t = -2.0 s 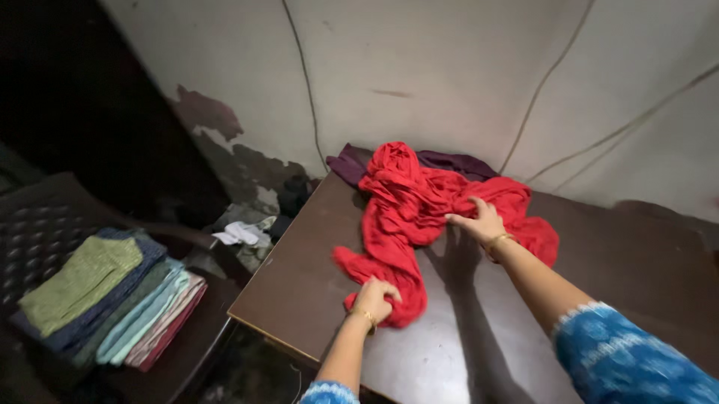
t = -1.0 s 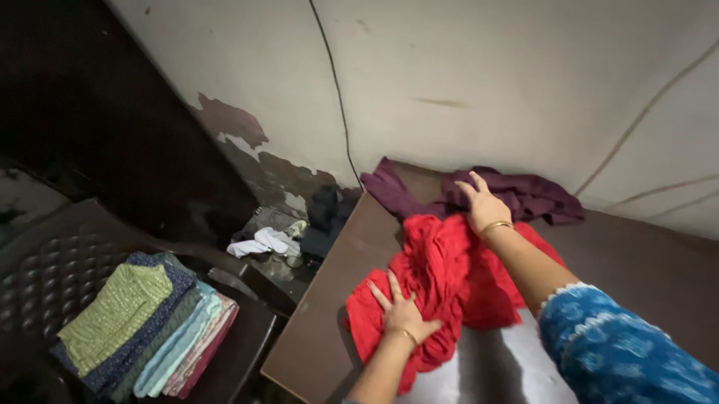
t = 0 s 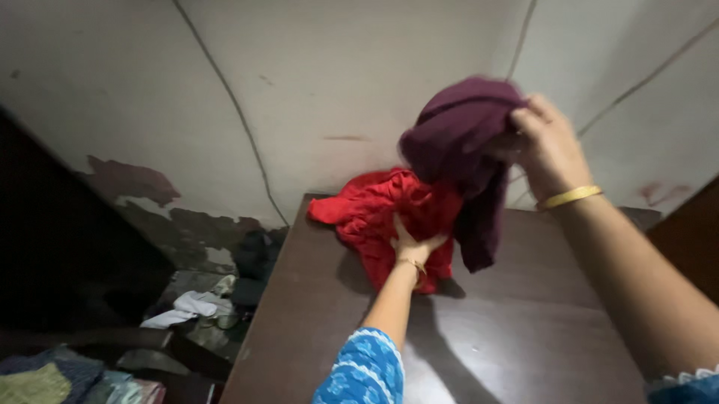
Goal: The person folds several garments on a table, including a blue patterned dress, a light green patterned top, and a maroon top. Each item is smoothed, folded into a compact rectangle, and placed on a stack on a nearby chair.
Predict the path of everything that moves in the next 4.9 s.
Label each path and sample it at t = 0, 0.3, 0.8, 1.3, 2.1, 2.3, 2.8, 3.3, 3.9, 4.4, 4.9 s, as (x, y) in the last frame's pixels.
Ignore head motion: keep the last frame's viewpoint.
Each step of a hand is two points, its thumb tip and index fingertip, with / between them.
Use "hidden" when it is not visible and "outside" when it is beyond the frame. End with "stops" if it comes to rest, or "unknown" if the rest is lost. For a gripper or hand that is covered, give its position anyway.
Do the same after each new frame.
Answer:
red garment: (388, 213) (378, 222) (387, 230) (391, 224) (391, 224) (391, 224) (391, 224) (391, 224) (359, 202) (374, 204) (374, 204)
maroon T-shirt with white print: (466, 146) (495, 213) (554, 181) (511, 243) (517, 325) (511, 323) (534, 323) (563, 332) (528, 308) (446, 304) (470, 298)
left hand: (443, 237)/(396, 217) (437, 268)/(428, 250) (357, 195)/(336, 178) (441, 242)/(438, 229) (467, 293)/(475, 280) (436, 312)/(446, 293) (486, 377)/(476, 364) (429, 308)/(434, 286) (360, 253)/(351, 217) (372, 262)/(379, 246) (423, 331)/(425, 300)
right hand: (518, 114)/(505, 109) (555, 158)/(538, 156) (648, 152)/(621, 134) (602, 171)/(579, 164) (568, 271)/(553, 263) (529, 329)/(520, 321) (574, 357)/(565, 337) (502, 292)/(544, 285) (470, 275)/(477, 253) (454, 319)/(450, 294) (505, 297)/(488, 262)

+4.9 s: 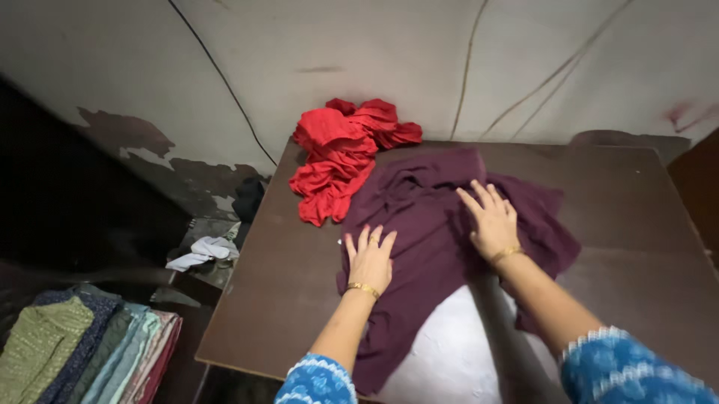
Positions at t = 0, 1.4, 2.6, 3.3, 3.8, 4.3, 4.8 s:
maroon T-shirt with white print: (438, 230) (492, 197) (508, 255) (523, 227) (509, 229) (501, 256) (500, 261)
left hand: (393, 263)/(395, 234) (361, 177)/(374, 181) (331, 321)/(331, 305) (356, 200)/(344, 187) (351, 236)/(348, 231) (330, 261)/(323, 260) (333, 277)/(314, 282)
right hand: (479, 228)/(461, 194) (634, 159)/(601, 159) (673, 354)/(646, 329) (664, 278)/(668, 289) (650, 290)/(659, 290) (673, 308)/(689, 314) (668, 313)/(687, 321)

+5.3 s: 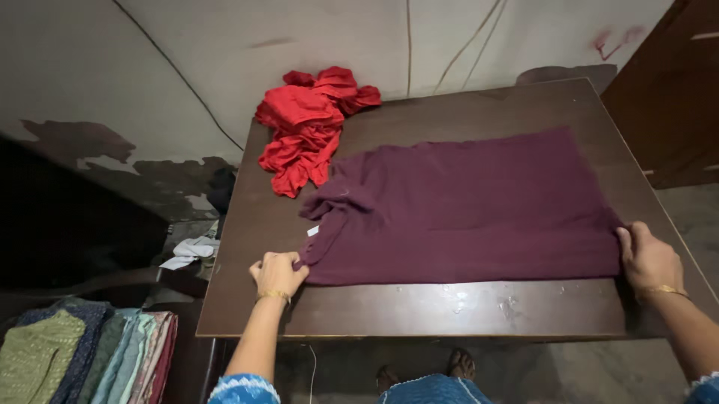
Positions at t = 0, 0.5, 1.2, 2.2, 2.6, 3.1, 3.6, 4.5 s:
maroon T-shirt with white print: (461, 213) (487, 211) (487, 211) (495, 208) (488, 213) (475, 216) (470, 222) (435, 216)
left hand: (307, 266)/(298, 258) (473, 259)/(465, 224) (462, 239)/(460, 232) (398, 164)/(393, 154) (395, 201)/(404, 181) (401, 206)/(406, 192) (418, 215)/(425, 201) (319, 230)/(314, 232)
right hand: (618, 231)/(632, 237) (521, 256)/(523, 226) (615, 226)/(608, 207) (569, 139)/(574, 132) (605, 177)/(602, 162) (613, 188)/(590, 174) (574, 186)/(581, 163) (347, 190)/(355, 176)

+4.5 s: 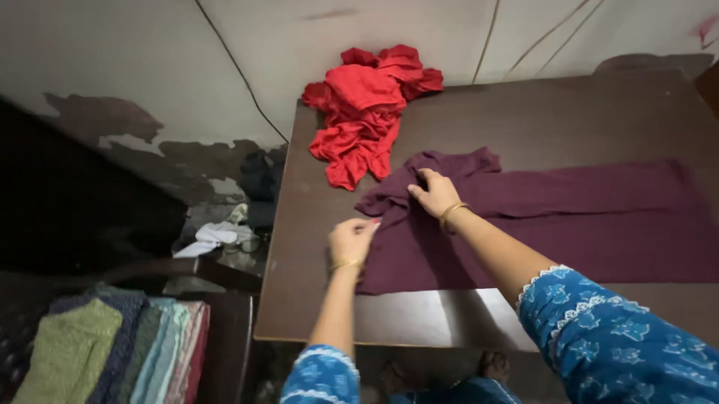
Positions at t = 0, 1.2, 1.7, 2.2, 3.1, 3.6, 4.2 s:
maroon T-shirt with white print: (517, 222) (498, 218) (511, 226) (510, 222) (508, 228) (502, 220) (501, 217)
left hand: (372, 227)/(365, 228) (382, 185)/(376, 178) (379, 166)/(381, 157) (360, 228)/(365, 223) (374, 186)/(374, 167) (348, 194)/(352, 189) (389, 250)/(379, 210)
right hand: (410, 185)/(417, 170) (406, 171)/(402, 167) (442, 156)/(444, 151) (458, 244)/(454, 237) (442, 167)/(446, 177) (429, 225)/(429, 222) (405, 233)/(398, 223)

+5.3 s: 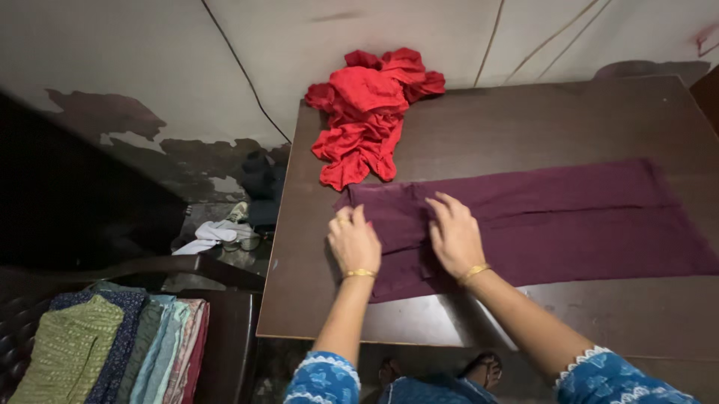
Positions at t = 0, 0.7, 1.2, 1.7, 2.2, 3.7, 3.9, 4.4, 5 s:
maroon T-shirt with white print: (517, 230) (508, 233) (504, 232) (506, 235) (447, 228) (427, 232) stops
left hand: (369, 226)/(360, 210) (419, 252)/(406, 217) (548, 210)/(549, 202) (608, 210)/(604, 191) (433, 195)/(434, 172) (401, 229)/(388, 203) stops
right hand: (433, 224)/(430, 203) (600, 210)/(605, 191) (679, 196)/(698, 196) (668, 177)/(662, 172) (434, 179)/(433, 157) (494, 220)/(498, 195) (496, 218)/(500, 192) (493, 221)/(510, 198) (493, 219)/(509, 201)

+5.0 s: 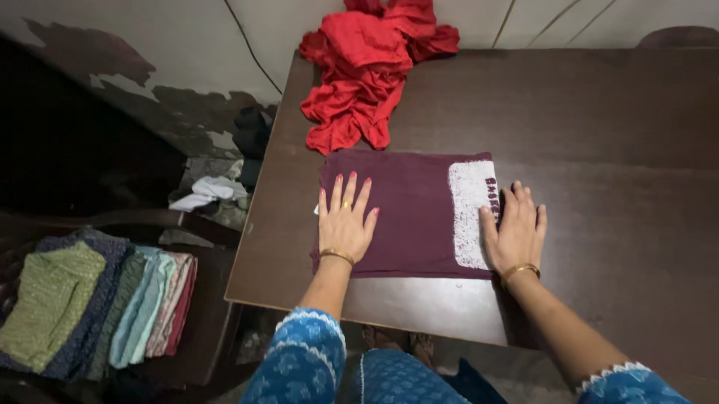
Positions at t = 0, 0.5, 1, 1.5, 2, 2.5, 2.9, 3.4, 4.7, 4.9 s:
red garment: (365, 67) (365, 67) (365, 67) (365, 67) hidden hidden hidden hidden (377, 154) (395, 182)
maroon T-shirt with white print: (410, 215) (385, 218) (304, 203) (205, 240) (72, 295) (29, 294) (47, 291) (27, 305) stops
left hand: (377, 210)/(369, 179) (388, 194)/(372, 164) (276, 162)/(278, 122) (177, 234)/(177, 204) (111, 319)/(116, 307) (123, 339)/(119, 333) (108, 341)/(117, 335) (155, 278)/(166, 270) (323, 217)/(277, 179) (336, 224)/(335, 208)
right hand: (484, 208)/(508, 188) (428, 170)/(435, 161) (331, 267)/(322, 275) (270, 183)/(255, 179) (77, 231)/(71, 243) (68, 208)/(85, 222) (123, 223)/(120, 217) (171, 231)/(167, 220) (370, 225)/(373, 200) (389, 228)/(394, 226)

